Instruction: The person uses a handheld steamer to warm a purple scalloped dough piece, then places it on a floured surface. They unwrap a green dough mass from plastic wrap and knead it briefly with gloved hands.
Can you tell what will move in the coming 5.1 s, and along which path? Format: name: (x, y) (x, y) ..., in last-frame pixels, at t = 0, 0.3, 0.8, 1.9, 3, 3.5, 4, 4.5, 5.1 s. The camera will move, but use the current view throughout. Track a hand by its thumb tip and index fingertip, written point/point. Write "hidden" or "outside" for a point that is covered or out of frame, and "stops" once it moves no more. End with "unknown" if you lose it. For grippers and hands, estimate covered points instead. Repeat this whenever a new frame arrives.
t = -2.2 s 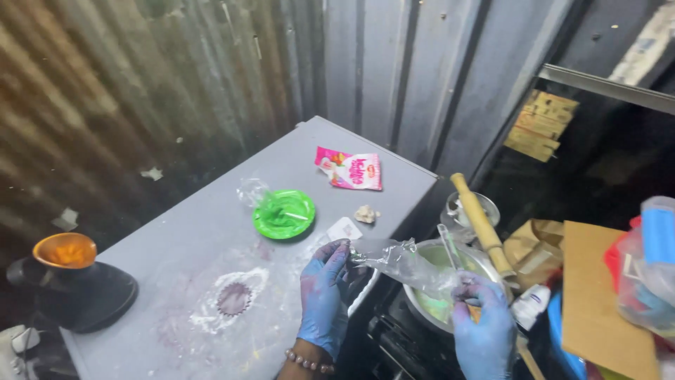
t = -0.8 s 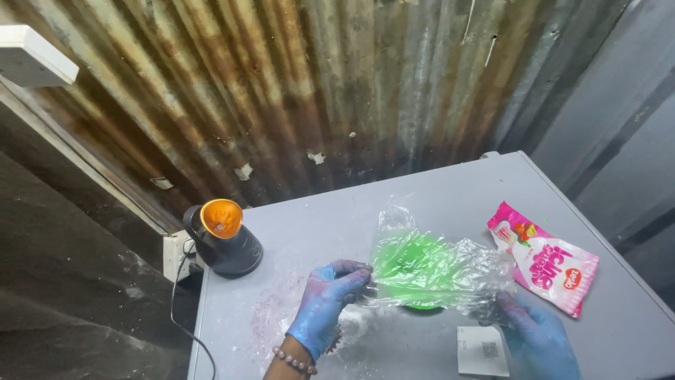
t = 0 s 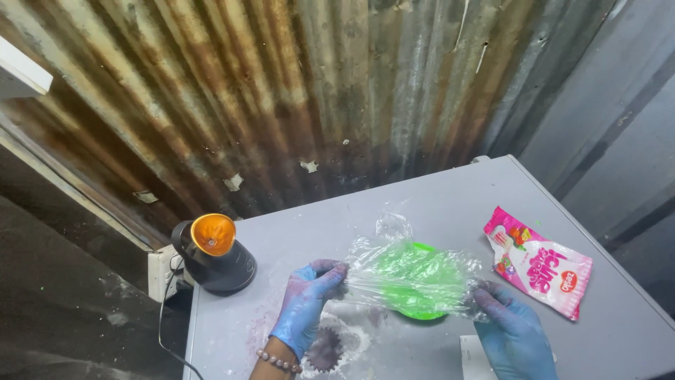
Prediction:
clear empty plastic bag: (409, 279) (392, 270) (369, 240) (380, 255) (354, 269) (365, 267) (393, 282) (391, 283) (371, 265)
left hand: (344, 269)/(344, 266) (339, 254)/(316, 238) (314, 225)/(320, 221) (350, 248)/(356, 245) (331, 256)/(341, 247) (341, 258)/(350, 254) (342, 280)/(360, 233) (344, 286)/(351, 246) (372, 285)/(375, 277)
right hand: (480, 295)/(475, 282) (455, 286)/(454, 282) (430, 274)/(433, 269) (410, 267)/(410, 265) (372, 267)/(376, 264) (389, 262)/(379, 256) (401, 252)/(389, 247) (402, 249)/(395, 246) (394, 248)/(386, 247)

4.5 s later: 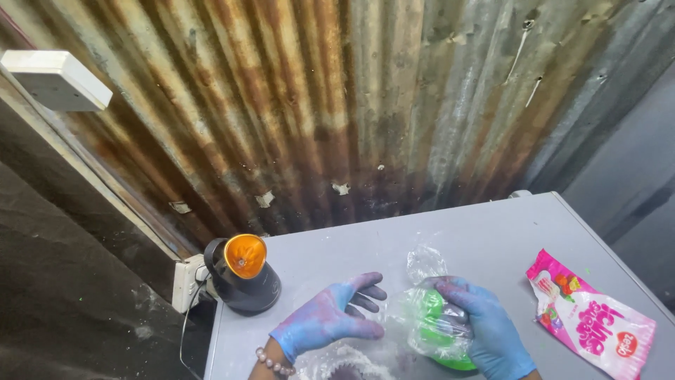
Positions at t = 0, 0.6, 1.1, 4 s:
clear empty plastic bag: (424, 322) (405, 302) (398, 292) (373, 297)
left hand: (379, 325)/(384, 279) (408, 327)/(411, 317) (398, 322)/(400, 319) unknown
right hand: (438, 286)/(429, 282) (429, 284)/(420, 282) (438, 307)/(427, 294) (384, 333)/(386, 325)

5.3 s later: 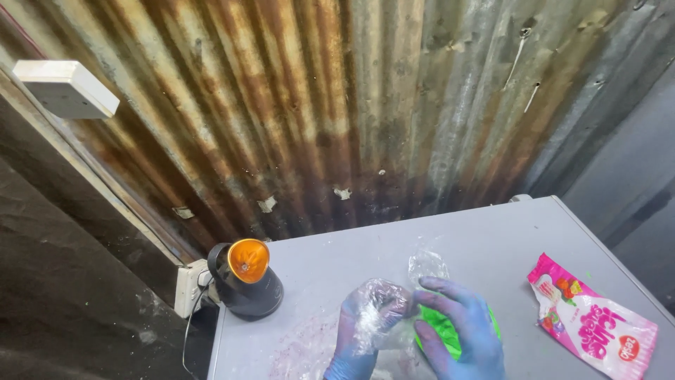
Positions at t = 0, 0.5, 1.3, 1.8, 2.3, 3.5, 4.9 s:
clear empty plastic bag: hidden (382, 323) (344, 316) (346, 325) (387, 324) (386, 331) (386, 336)
plastic wrap with green dough: (430, 272) (430, 272) (430, 272) (432, 282) (456, 284) (440, 307) (451, 313)
right hand: (418, 322)/(420, 297) (371, 371)/(390, 328) (472, 307)/(470, 300) (440, 295)/(443, 311) (478, 297)/(466, 300) (443, 335)/(436, 316) (462, 329)/(451, 318)

